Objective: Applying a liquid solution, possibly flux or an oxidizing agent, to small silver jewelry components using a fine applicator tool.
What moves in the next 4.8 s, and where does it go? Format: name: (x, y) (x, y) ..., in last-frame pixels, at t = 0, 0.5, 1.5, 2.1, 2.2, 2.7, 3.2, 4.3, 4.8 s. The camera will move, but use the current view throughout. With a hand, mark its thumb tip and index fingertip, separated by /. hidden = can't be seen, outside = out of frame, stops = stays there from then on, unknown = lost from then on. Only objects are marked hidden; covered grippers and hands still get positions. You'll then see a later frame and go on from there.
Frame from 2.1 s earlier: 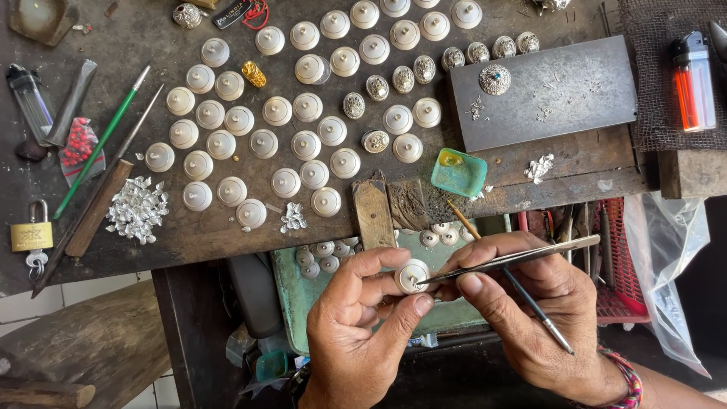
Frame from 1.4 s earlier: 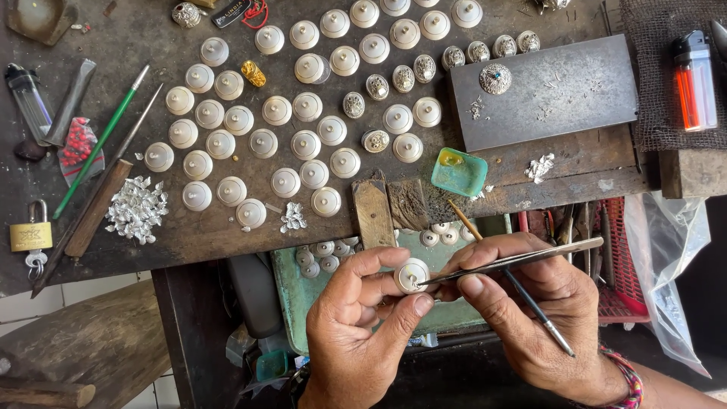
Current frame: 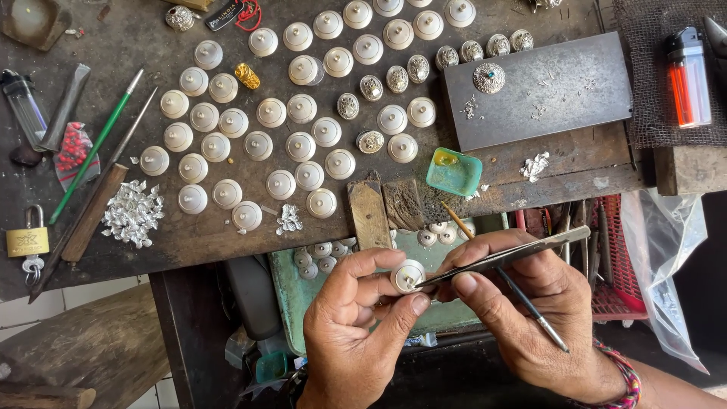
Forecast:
round domed silver jewelry piece: (408, 276) (390, 271) (389, 274) (394, 274) (394, 274) (390, 273) (396, 279) (397, 275) (416, 280)
left hand: (422, 300)/(398, 258) (408, 296)/(385, 256) (405, 298)/(384, 259) (414, 296)/(387, 258) (412, 296)/(386, 258) (408, 296)/(382, 259) (414, 305)/(387, 260) (415, 301)/(393, 255) (423, 304)/(408, 254)
right hand: (463, 281)/(460, 266) (468, 274)/(466, 262) (464, 282)/(463, 268) (466, 278)/(463, 265) (465, 277)/(462, 265) (464, 279)/(456, 265) (467, 286)/(460, 274) (476, 274)/(471, 260) (468, 271)/(466, 256)

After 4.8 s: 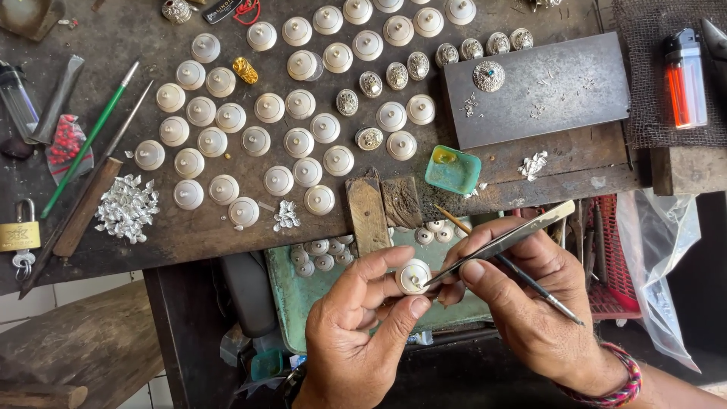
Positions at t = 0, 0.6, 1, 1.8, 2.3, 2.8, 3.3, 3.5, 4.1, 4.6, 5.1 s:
round domed silver jewelry piece: (413, 277) (411, 277) (411, 276) (410, 276) (391, 270) (380, 271) (389, 279) (386, 280) (393, 279) (388, 277) (381, 278)
long metal tweezers: (500, 245) (517, 256) (514, 261) (507, 254) (506, 264) (672, 185) (725, 74) (693, 120) stops
thin black and tan applicator brush: (509, 266) (516, 275) (510, 279) (508, 273) (508, 284) (712, 277) outside outside outside outside outside
black-handled metal snips: (716, 43) (716, 43) (716, 43) (716, 43) (716, 43) (716, 43) (716, 43) (716, 43) (716, 43) outside hidden
left hand: (421, 302)/(406, 251) (420, 300)/(405, 253) (419, 300)/(404, 252) (419, 299)/(404, 252) (404, 295)/(385, 249) (399, 292)/(373, 250) (407, 300)/(381, 259) (406, 299)/(378, 258) (408, 302)/(385, 259) (405, 298)/(384, 257) (403, 298)/(373, 257)
right hand: (466, 269)/(465, 254) (472, 276)/(473, 261) (465, 283)/(471, 264) (464, 277)/(464, 262) (463, 290)/(461, 273) (694, 207)/(666, 169) outside outside outside outside outside

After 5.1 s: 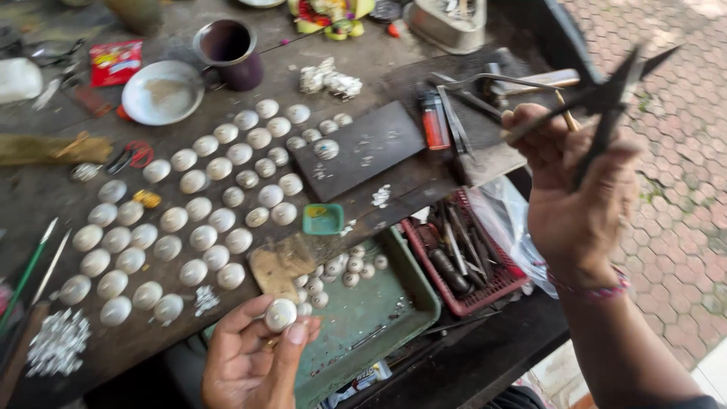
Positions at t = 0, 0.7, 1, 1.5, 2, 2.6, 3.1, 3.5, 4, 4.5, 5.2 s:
round domed silver jewelry piece: (281, 315) (229, 319) (233, 318) (238, 316) (238, 317) (241, 318) (246, 316) (245, 315) (296, 324) (292, 325) (270, 321)
long metal tweezers: (454, 119) (454, 119) (454, 119) (454, 119) (454, 119) (454, 119) (454, 119) (454, 119) (454, 119) (454, 122) (373, 277)
thin black and tan applicator brush: (571, 125) (355, 326) (350, 326) (363, 325) (361, 327) (359, 329) (363, 333) (367, 318) (508, 134) (483, 144) (365, 296)
black-handled metal snips: (602, 105) (353, 324) (351, 326) (360, 327) (358, 328) (355, 331) (351, 332) (343, 324) (485, 117) (465, 107) (465, 107)
left hand: (300, 324)/(272, 301) (246, 329)/(226, 307) (249, 330)/(229, 306) (255, 327)/(232, 305) (255, 326)/(232, 305) (259, 326)/(235, 305) (263, 323)/(240, 304) (267, 316)/(238, 300) (314, 335)/(292, 308) (308, 334)/(288, 310) (282, 335)/(267, 309)
right hand: (627, 154)/(561, 158) (327, 331)/(355, 347) (321, 333)/(348, 352) (358, 351)/(341, 314) (355, 355)/(339, 317) (351, 354)/(339, 322) (339, 349)/(358, 338) (339, 323)/(364, 328) (480, 131)/(495, 134) (464, 152)/(471, 134) (336, 309)/(334, 292)

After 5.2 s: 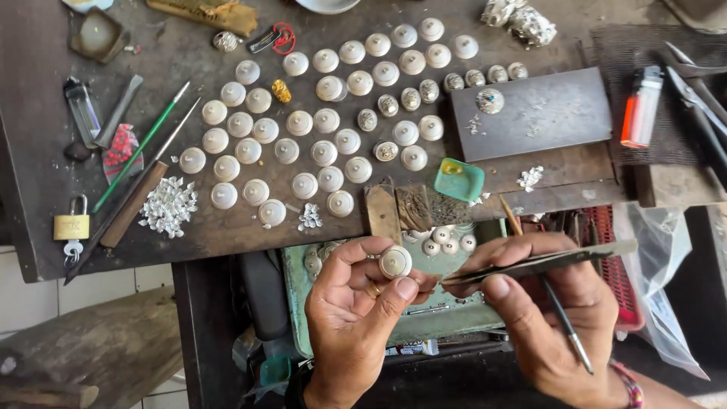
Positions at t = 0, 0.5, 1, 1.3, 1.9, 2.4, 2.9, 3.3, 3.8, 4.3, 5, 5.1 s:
round domed silver jewelry piece: (394, 262) (392, 260) (417, 268) stops
long metal tweezers: (536, 262) (498, 254) (513, 236) (510, 236) (511, 236) (512, 242) (520, 264) (515, 253) (503, 233) (503, 230) (517, 246) (518, 255)
thin black and tan applicator brush: (546, 284) (510, 276) (527, 267) (522, 267) (521, 269) (520, 271) (524, 282) (521, 279) (519, 266) (517, 263) (520, 273) (520, 278)
left hand: (408, 283)/(390, 248) (408, 282)/(388, 244) (426, 288)/(413, 246) (430, 291)/(418, 244) (431, 290)/(418, 244) (431, 289)/(419, 245) (431, 290)/(416, 248) stops
right hand: (496, 283)/(502, 264) (462, 280)/(469, 261) (478, 270)/(483, 255) (470, 270)/(478, 253) (468, 270)/(476, 253) (470, 275)/(476, 258) (470, 284)/(486, 268) (469, 282)/(483, 260) (468, 266)/(470, 253) (468, 263)/(468, 250) (471, 278)/(479, 260) (470, 282)/(481, 266)

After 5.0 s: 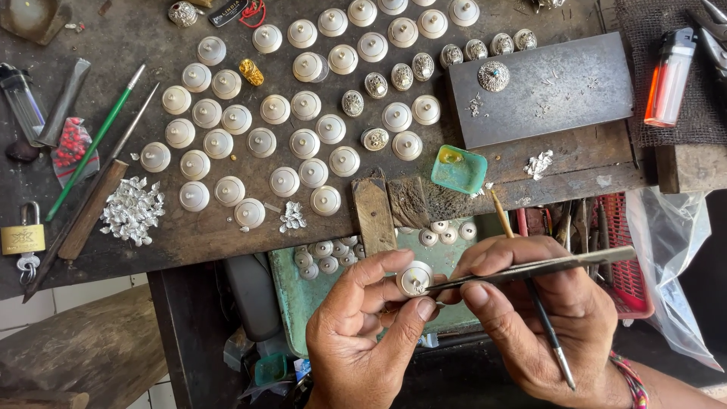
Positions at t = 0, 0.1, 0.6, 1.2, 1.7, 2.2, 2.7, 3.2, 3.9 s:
round domed silver jewelry piece: (415, 278) (414, 278) (414, 278) (416, 280) (411, 273) (398, 288) (404, 290) (433, 272) (442, 279)
long metal tweezers: (532, 268) (534, 278) (530, 288) (534, 289) (682, 191) (593, 175) (584, 183) (582, 276) (557, 299)
thin black and tan applicator brush: (532, 289) (531, 293) (527, 299) (530, 300) (697, 213) (610, 186) (601, 189) (580, 263) (556, 284)
tiny silver leaf ornament: hidden hidden hidden hidden hidden (506, 162) (506, 161) (468, 255) (460, 265)
left hand: (429, 303)/(407, 257) (429, 303)/(407, 257) (426, 301)/(408, 257) (428, 304)/(410, 258) (425, 295)/(407, 251) (393, 313)/(389, 268) (409, 317)/(401, 267) (438, 286)/(433, 249) (447, 293)/(443, 253)
right hand: (473, 293)/(483, 273) (473, 296)/(485, 278) (467, 300)/(486, 284) (470, 303)/(488, 286) (620, 189)/(643, 171) (549, 179)/(558, 160) (551, 183)/(552, 168) (550, 305)/(524, 269) (530, 300)/(504, 285)

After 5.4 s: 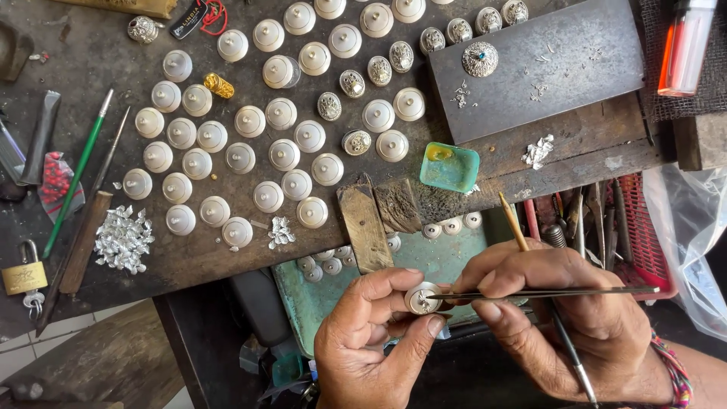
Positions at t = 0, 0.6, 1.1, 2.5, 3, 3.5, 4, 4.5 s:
long metal tweezers: (541, 293) (540, 286) (538, 287) (538, 288) (537, 287) (542, 291) (597, 286) outside
thin black and tan applicator brush: (549, 300) (549, 293) (546, 293) (546, 295) (543, 294) (548, 294) (607, 292) outside
right hand: (489, 307)/(494, 285) (490, 300)/(494, 281) (490, 302)/(490, 282) (488, 303)/(492, 282) (486, 301)/(490, 279) (490, 306)/(494, 284) (540, 293)/(559, 270) outside

